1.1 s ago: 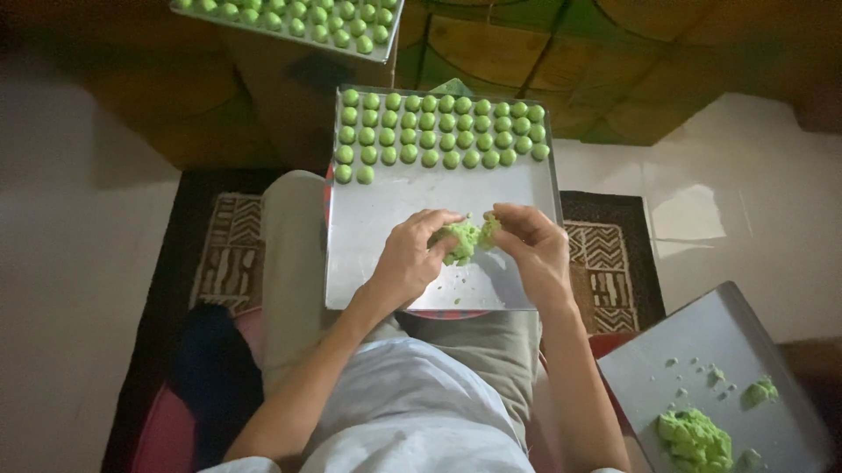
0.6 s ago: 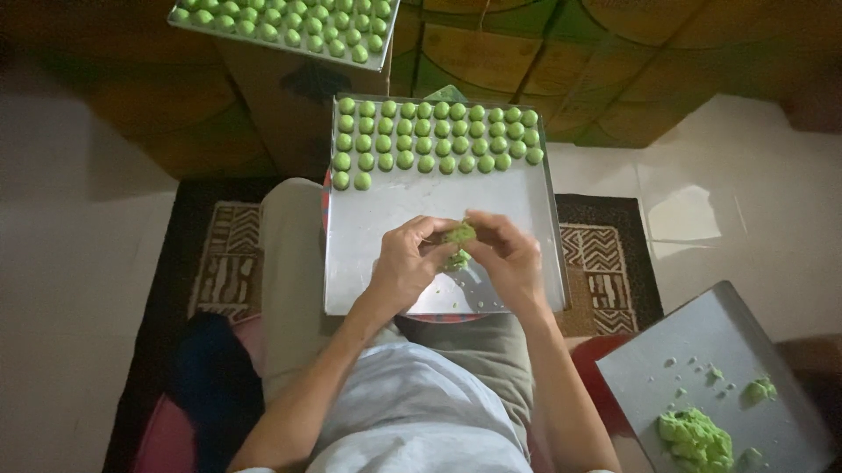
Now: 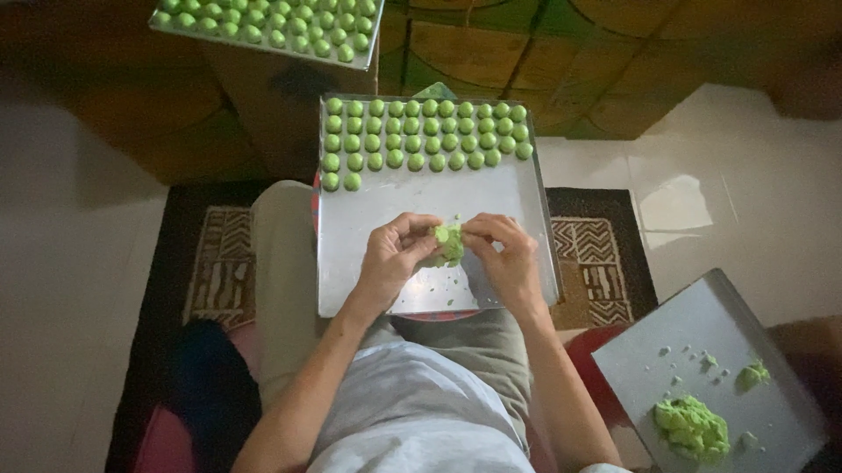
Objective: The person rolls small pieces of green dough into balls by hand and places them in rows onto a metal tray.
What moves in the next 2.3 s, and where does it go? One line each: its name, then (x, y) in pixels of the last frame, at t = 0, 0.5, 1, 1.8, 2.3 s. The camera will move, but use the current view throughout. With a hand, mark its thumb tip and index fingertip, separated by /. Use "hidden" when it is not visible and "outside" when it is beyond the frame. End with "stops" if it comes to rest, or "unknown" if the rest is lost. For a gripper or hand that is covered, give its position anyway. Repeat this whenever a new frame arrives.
left hand: (439, 238)/(441, 223) (446, 241)/(450, 229) (450, 241)/(460, 225) (441, 239)/(451, 237) (431, 236)/(440, 219)
right hand: (465, 236)/(462, 230) (443, 245)/(443, 227) (446, 243)/(446, 230) (439, 245)/(439, 233) (460, 236)/(458, 221)

